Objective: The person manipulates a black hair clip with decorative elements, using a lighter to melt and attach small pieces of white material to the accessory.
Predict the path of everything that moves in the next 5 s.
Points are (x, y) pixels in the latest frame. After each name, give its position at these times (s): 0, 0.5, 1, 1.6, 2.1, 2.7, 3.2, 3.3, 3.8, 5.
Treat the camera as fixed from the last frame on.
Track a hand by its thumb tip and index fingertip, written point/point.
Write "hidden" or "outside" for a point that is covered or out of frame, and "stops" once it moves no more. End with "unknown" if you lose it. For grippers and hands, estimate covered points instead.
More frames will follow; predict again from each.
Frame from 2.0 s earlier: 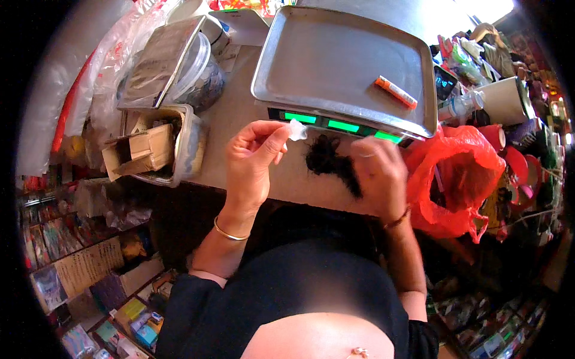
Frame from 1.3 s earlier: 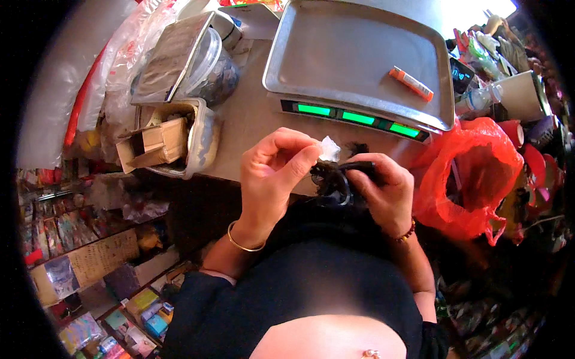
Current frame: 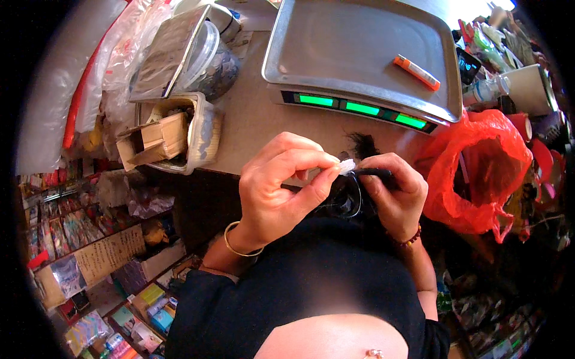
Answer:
black claw hair clip: (349, 188) (347, 190) (350, 191) (348, 190) (348, 189) (354, 162) (323, 163) (325, 164) (345, 153) (370, 177)
black feathered bow decoration: (363, 146) (363, 146) (363, 146) (363, 146) (363, 146) (363, 146) (363, 146) (363, 146) (399, 155) (368, 196)
small white glue piece: (346, 166) (346, 167) (354, 173) (345, 169) (342, 167) (284, 132) (292, 134) stops
left hand: (330, 166)/(329, 160) (329, 168)/(329, 165) (337, 172)/(339, 164) (332, 172)/(331, 165) (324, 167)/(325, 162) (281, 136)/(283, 134) (304, 175)/(314, 163) (304, 171)/(317, 163) (340, 168)/(344, 150) (355, 199)/(354, 166)
right hand: (360, 178)/(364, 166) (362, 176)/(366, 164) (362, 179)/(364, 167) (364, 177)/(368, 167) (365, 177)/(369, 166) (369, 165)/(371, 151) (347, 188)/(353, 156) (371, 172)/(383, 147) (394, 170)/(400, 159) (374, 219)/(390, 206)

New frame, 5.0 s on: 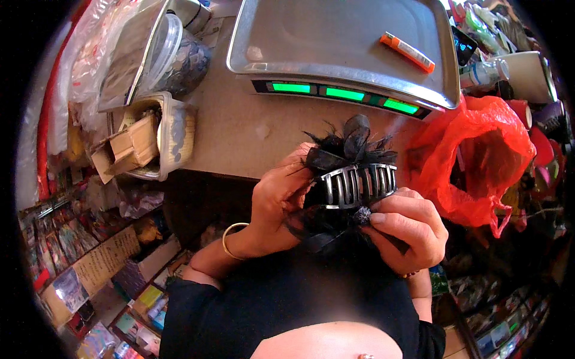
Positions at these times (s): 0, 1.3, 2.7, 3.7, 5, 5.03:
black claw hair clip: (354, 180) (331, 127) (344, 131) (360, 169) (359, 179) (360, 180)
black feathered bow decoration: (346, 224) (336, 187) (362, 193) (373, 207) (369, 210) (370, 211)
left hand: (337, 206)/(335, 168) (333, 159)/(327, 133) (339, 164)/(334, 138) (348, 213)/(345, 165) (352, 231)/(351, 176) (352, 231)/(351, 176)
right hand: (360, 226)/(377, 218) (350, 204)/(363, 172) (369, 192)/(376, 170) (369, 205)/(388, 194) (368, 212)/(390, 200) (368, 213)/(391, 200)

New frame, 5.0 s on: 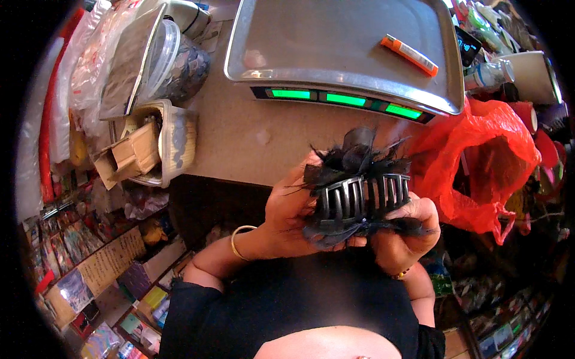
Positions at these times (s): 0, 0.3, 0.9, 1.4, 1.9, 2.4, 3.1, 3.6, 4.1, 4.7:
black claw hair clip: (359, 189) (360, 197) (355, 202) (348, 183) (353, 165) (355, 163) (349, 163) (339, 157) (322, 179) (329, 177)
black feathered bow decoration: (365, 228) (363, 234) (360, 237) (347, 216) (341, 191) (344, 186) (342, 191) (343, 193) (324, 219) (324, 219)
left hand: (352, 240)/(351, 185) (352, 245)/(350, 185) (360, 248)/(351, 180) (350, 228)/(332, 161) (359, 214)/(345, 160) (361, 207)/(352, 163) (352, 203)/(337, 164) (347, 192)/(336, 159) (288, 216)/(306, 157) (273, 220)/(325, 149)
right hand: (367, 224)/(391, 211) (363, 235)/(389, 221) (360, 239)/(387, 223) (403, 221)/(423, 185) (367, 203)/(381, 191) (364, 204)/(379, 192) (358, 208)/(375, 199) (373, 222)/(412, 183) (382, 222)/(414, 185) (393, 231)/(417, 191)

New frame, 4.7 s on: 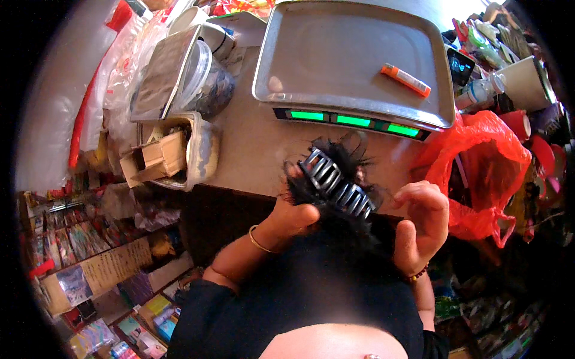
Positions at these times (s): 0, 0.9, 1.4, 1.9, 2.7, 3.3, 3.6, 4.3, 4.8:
black claw hair clip: (338, 181) (368, 165) (370, 169) (364, 168) (351, 181) (348, 214) (347, 198) (342, 198) (346, 188)
black feathered bow decoration: (333, 217) (369, 189) (365, 193) (357, 194) (342, 208) (338, 248) (340, 234) (333, 230) (337, 220)
left hand: (291, 208)/(336, 162) (367, 209)/(370, 164) (365, 219)/(364, 176) (369, 219)/(364, 167) (354, 221)/(350, 172) (333, 218)/(330, 181) (329, 234)/(331, 160) (341, 245)/(341, 168) (340, 253)/(351, 195)
right hand: (392, 223)/(411, 189) (384, 191)/(396, 173) (382, 196)/(395, 180) (367, 201)/(384, 181) (364, 223)/(368, 207) (355, 243)/(356, 238) (359, 235)/(362, 218) (357, 240)/(361, 222) (361, 231)/(362, 213)

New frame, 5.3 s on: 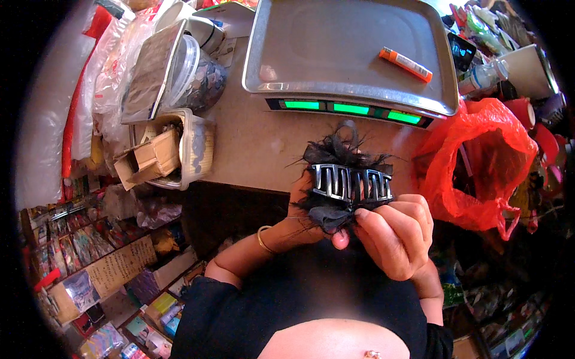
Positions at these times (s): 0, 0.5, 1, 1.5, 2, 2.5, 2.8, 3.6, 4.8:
black claw hair clip: (350, 179) (348, 166) (337, 162) (298, 166) (240, 166) (246, 160) (230, 139) stops
black feathered bow decoration: (338, 217) (331, 198) (317, 194) (289, 189) (312, 168) (290, 157) (298, 162) stops
small white glue piece: (278, 144) (278, 144) (278, 144) (278, 144) (278, 144) hidden hidden hidden (259, 150)
orange lighter: (405, 65) (405, 65) (405, 65) (405, 65) (405, 65) (405, 65) (405, 65) (407, 64) (280, 163)
left hand: (347, 216)/(340, 179) (350, 208)/(338, 165) (351, 217)/(341, 165) (293, 166)/(323, 172) (245, 168)/(262, 168) (252, 158)/(253, 155) (252, 153)/(245, 148) (282, 154)/(278, 140) (252, 154)/(250, 147)
right hand: (364, 228)/(362, 207) (361, 218)/(358, 197) (353, 217)/(349, 196) (335, 206)/(328, 189) (362, 185)/(360, 178) (361, 181)/(358, 170) (375, 159)/(375, 153) (396, 71)/(401, 51) (278, 146)/(273, 175)

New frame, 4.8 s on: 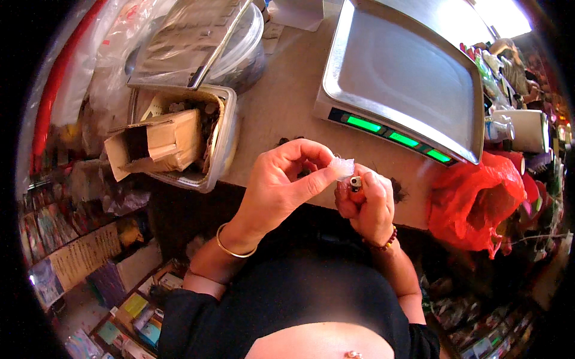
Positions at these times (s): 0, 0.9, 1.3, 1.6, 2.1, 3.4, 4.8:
black feathered bow decoration: (396, 190) (396, 190) (396, 190) (396, 190) (396, 190) (396, 190) (359, 181)
small white glue piece: (342, 168) (347, 174) (345, 173) (342, 172) (330, 165) (338, 163) (326, 180)
orange lighter: (355, 184) (354, 189) (350, 189) (347, 188) (348, 188) (347, 182) (442, 126)
left hand: (334, 170)/(331, 162) (338, 178)/(336, 167) (336, 176)/(333, 167) (333, 175)/(328, 170) (321, 168)/(319, 160) (325, 168)/(321, 160) (319, 185)/(318, 174)
right hand: (365, 168)/(343, 194) (366, 172)/(345, 198) (363, 173)/(342, 200) (358, 173)/(338, 199) (358, 167)/(337, 192) (355, 167)/(339, 191) (357, 191)/(365, 171)

